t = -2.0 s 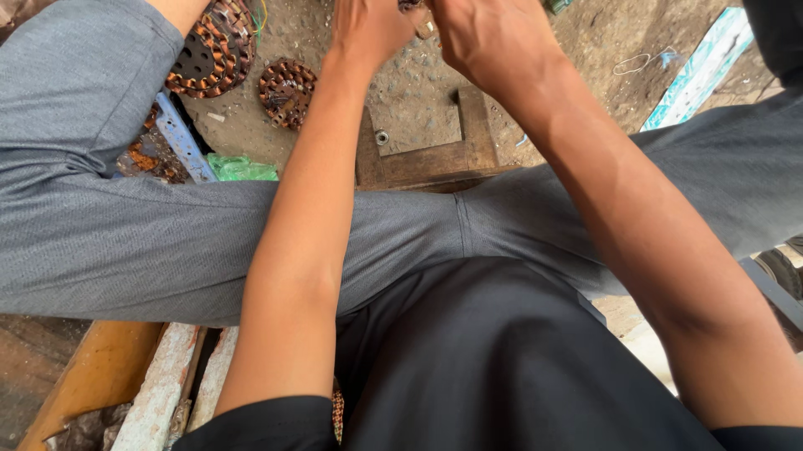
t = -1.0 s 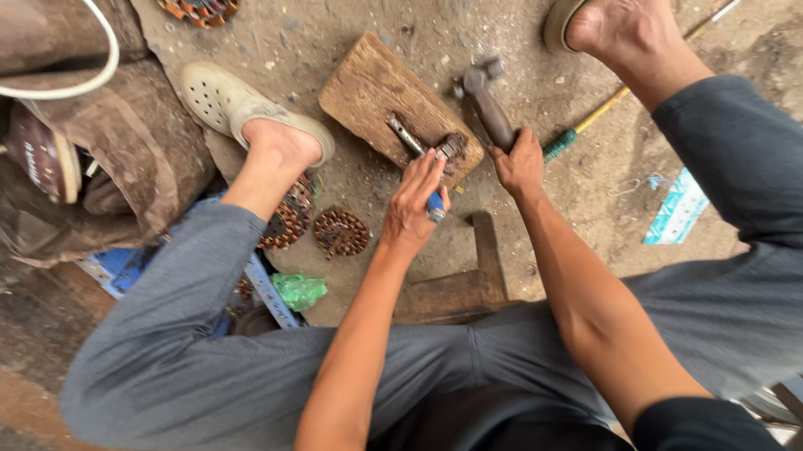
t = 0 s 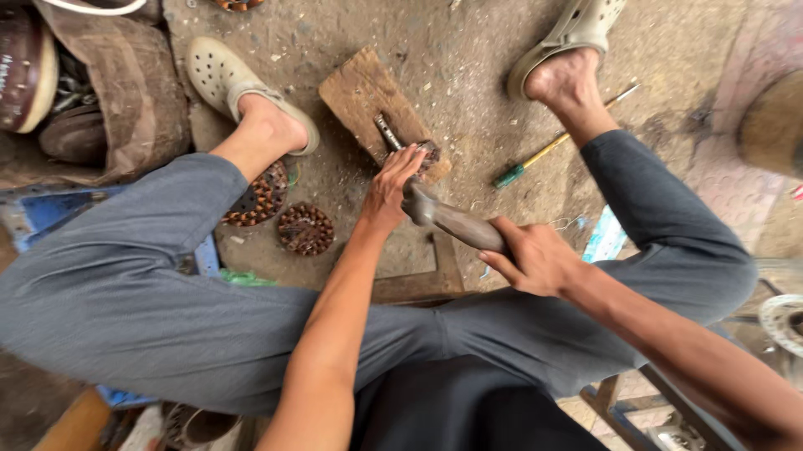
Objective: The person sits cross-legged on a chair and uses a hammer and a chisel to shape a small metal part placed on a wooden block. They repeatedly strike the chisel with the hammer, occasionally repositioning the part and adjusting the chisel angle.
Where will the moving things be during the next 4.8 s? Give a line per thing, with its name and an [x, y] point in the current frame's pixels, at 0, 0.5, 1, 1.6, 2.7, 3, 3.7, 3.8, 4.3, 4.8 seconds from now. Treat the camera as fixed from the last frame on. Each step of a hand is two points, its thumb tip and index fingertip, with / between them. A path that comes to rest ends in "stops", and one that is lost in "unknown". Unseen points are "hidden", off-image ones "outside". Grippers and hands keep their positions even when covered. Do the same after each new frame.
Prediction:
wooden-handled ball-peen hammer: [464, 227] [471, 230] [484, 134] [452, 140] stops
blue-handled flat chisel: [410, 172] [410, 178] [341, 132] [454, 232] [499, 229] [491, 210] [462, 186] [452, 183] [431, 154] [425, 144]
metal motor stator with shaft: [423, 154] [417, 151] [406, 161] [406, 161] [411, 157] [413, 153] [403, 155] stops
left hand: [421, 181]/[420, 147] [415, 170]/[414, 145] [360, 120]/[359, 102] [450, 238]/[430, 237] [391, 177]/[384, 169] [388, 170]/[391, 149] [403, 167]/[368, 170] [405, 168]/[372, 175] [404, 168]/[375, 173] [393, 177]/[372, 185]
right hand: [485, 258]/[492, 233] [486, 256]/[489, 224] [477, 147]/[497, 150] [462, 235]/[463, 232] [504, 239]/[503, 224] [497, 219]/[493, 205] [469, 199]/[471, 186] [458, 195]/[460, 181] [428, 153]/[443, 154] [425, 143]/[434, 139]

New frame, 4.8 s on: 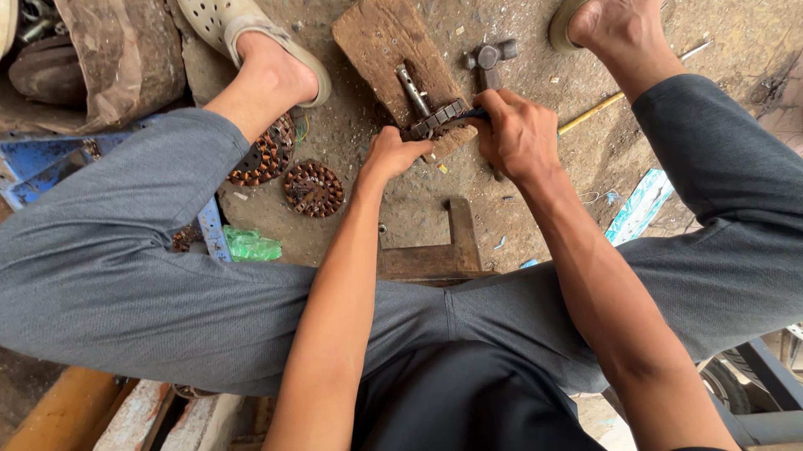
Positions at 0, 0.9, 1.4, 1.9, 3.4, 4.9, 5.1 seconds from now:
wooden-handled ball-peen hammer: [492, 85] [492, 85] [492, 85] [492, 85] [492, 85] [541, 109] [510, 225]
blue-handled flat chisel: [472, 114] [448, 150] [458, 155] [462, 156] hidden [438, 148] [435, 146]
left hand: [430, 147]/[405, 153] [437, 155]/[415, 151] [434, 153]/[408, 147] [432, 152]/[409, 153] [436, 154]/[406, 143] [416, 150]/[462, 130] [413, 140]/[463, 124]
right hand: [472, 114]/[483, 109] [455, 157]/[463, 154] [460, 160]/[474, 154] [460, 164]/[474, 157] [453, 138]/[451, 143] [550, 154]/[563, 143] [523, 243]/[541, 198]

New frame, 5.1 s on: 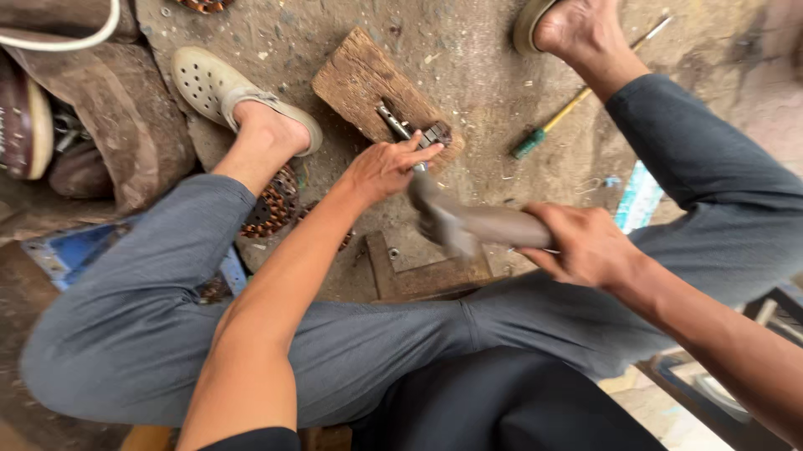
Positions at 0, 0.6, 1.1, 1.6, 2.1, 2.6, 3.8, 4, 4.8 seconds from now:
wooden-handled ball-peen hammer: [499, 227] [499, 233] [477, 214] [513, 242] [473, 214] [579, 180] [593, 160] [597, 164] [592, 178]
blue-handled flat chisel: [420, 167] hidden hidden hidden hidden [491, 27] [449, 49] [459, 112] [439, 151]
left hand: [399, 165]/[441, 142] [413, 170]/[433, 146] [414, 173]/[436, 140] [409, 168]/[432, 141] [413, 164]/[430, 135] [387, 64]/[382, 42] [451, 57]/[436, 49] [460, 119]/[450, 107] [444, 158]/[440, 150]
right hand: [510, 243]/[518, 198] [518, 265]/[522, 216] [509, 254]/[520, 220] [533, 279]/[538, 231] [497, 254]/[508, 220] [578, 217]/[587, 227] [592, 181]/[576, 196] [597, 188]/[579, 202] [588, 200]/[580, 213]

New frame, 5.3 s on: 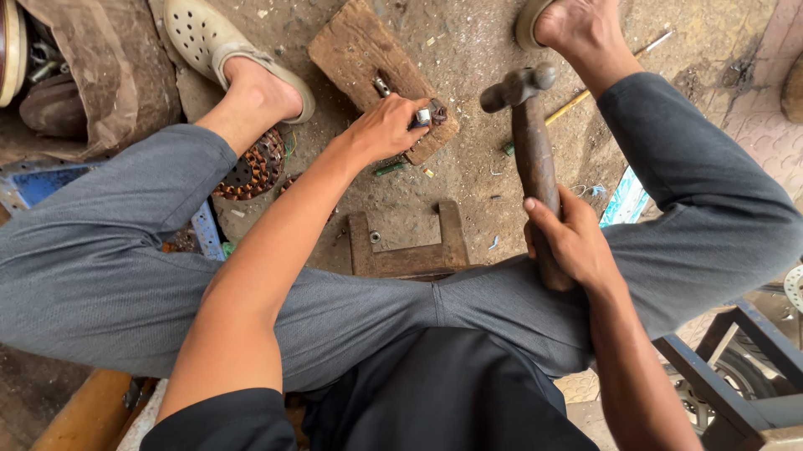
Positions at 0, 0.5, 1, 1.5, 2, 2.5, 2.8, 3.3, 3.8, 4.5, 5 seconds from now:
wooden-handled ball-peen hammer: [536, 165] [502, 160] [471, 185] [479, 192] [604, 172] [638, 145] [613, 139] [609, 158] [616, 171] [609, 158] [490, 184]
blue-handled flat chisel: [422, 118] [417, 135] [428, 133] [444, 137] [461, 141] [484, 161] [494, 170] [410, 133] [412, 129] [424, 124] hidden
left hand: [425, 128]/[427, 100] [413, 140]/[420, 130] [413, 147]/[426, 117] [403, 145]/[423, 133] [410, 95]/[428, 82] [483, 146]/[483, 127] [476, 169]/[478, 166] [432, 140]/[427, 135] [420, 137]/[419, 128] [443, 141]/[439, 128] [410, 146]/[438, 129]
right hand: [527, 202]/[532, 208] [505, 217]/[521, 180] [495, 232]/[507, 200] [498, 229]/[508, 201] [587, 215]/[590, 217] [625, 174]/[605, 178] [606, 164]/[589, 169] [598, 188]/[587, 192] [602, 196]/[590, 200] [594, 187]/[586, 193] [512, 222]/[524, 194]

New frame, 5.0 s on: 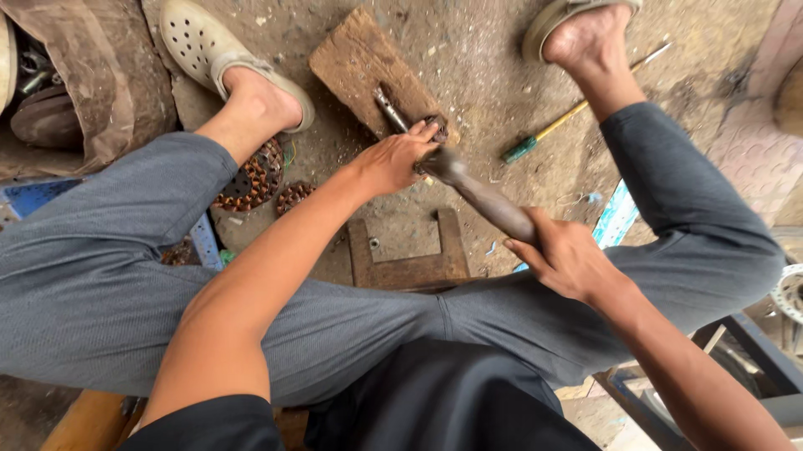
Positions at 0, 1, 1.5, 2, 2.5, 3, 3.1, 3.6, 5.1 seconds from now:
wooden-handled ball-peen hammer: [494, 207] [483, 214] [480, 215] [483, 224] [507, 263] [554, 150] [560, 148] [540, 136] [535, 143]
blue-handled flat chisel: hidden hidden hidden [421, 170] [419, 172] [422, 124] [416, 91] [358, 133] [400, 138]
left hand: [415, 164]/[442, 147] [407, 169]/[447, 139] [411, 175]/[443, 145] [412, 177]/[441, 146] [404, 176]/[438, 149] [452, 136]/[446, 127] [447, 98]/[444, 100] [377, 129]/[375, 124] [405, 153]/[397, 128]
right hand: [516, 245]/[527, 217] [511, 249]/[520, 224] [511, 250]/[518, 227] [514, 259]/[519, 230] [515, 280]/[519, 244] [536, 188]/[541, 195] [541, 183]/[544, 190] [526, 170]/[533, 179] [523, 177]/[533, 180]

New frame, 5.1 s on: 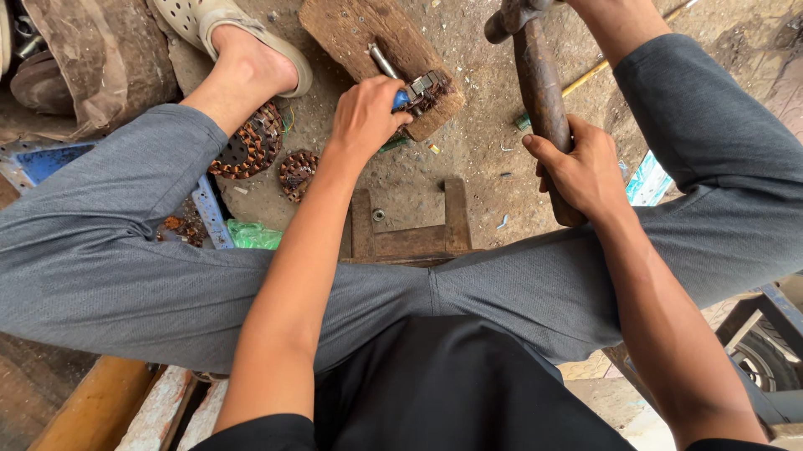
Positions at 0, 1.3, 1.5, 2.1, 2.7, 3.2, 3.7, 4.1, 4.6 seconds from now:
wooden-handled ball-peen hammer: [543, 100] [536, 89] [531, 60] [470, 73] stops
blue-handled flat chisel: [401, 100] [356, 69] [351, 68] [462, 95] [434, 129] [420, 134] [422, 131] [420, 139] [407, 92]
metal motor stator with shaft: [422, 91] [412, 117] [412, 117] [412, 117] [415, 95] [412, 94] [416, 89] [411, 90] [404, 104]
left hand: [406, 116]/[397, 88] [378, 63]/[369, 79] [371, 61]/[367, 64] [431, 95]/[421, 45] [388, 100]/[403, 78] [391, 99]/[398, 75] [391, 97]/[397, 75] [392, 98]/[396, 76] [389, 116]/[399, 81]
right hand: [528, 140]/[541, 144] [529, 128]/[551, 129] [528, 100]/[555, 81] [440, 109]/[441, 98] [446, 137]/[423, 120] [431, 142]/[412, 126] [438, 149]/[415, 130] [436, 154]/[413, 135] [416, 95]/[424, 84]

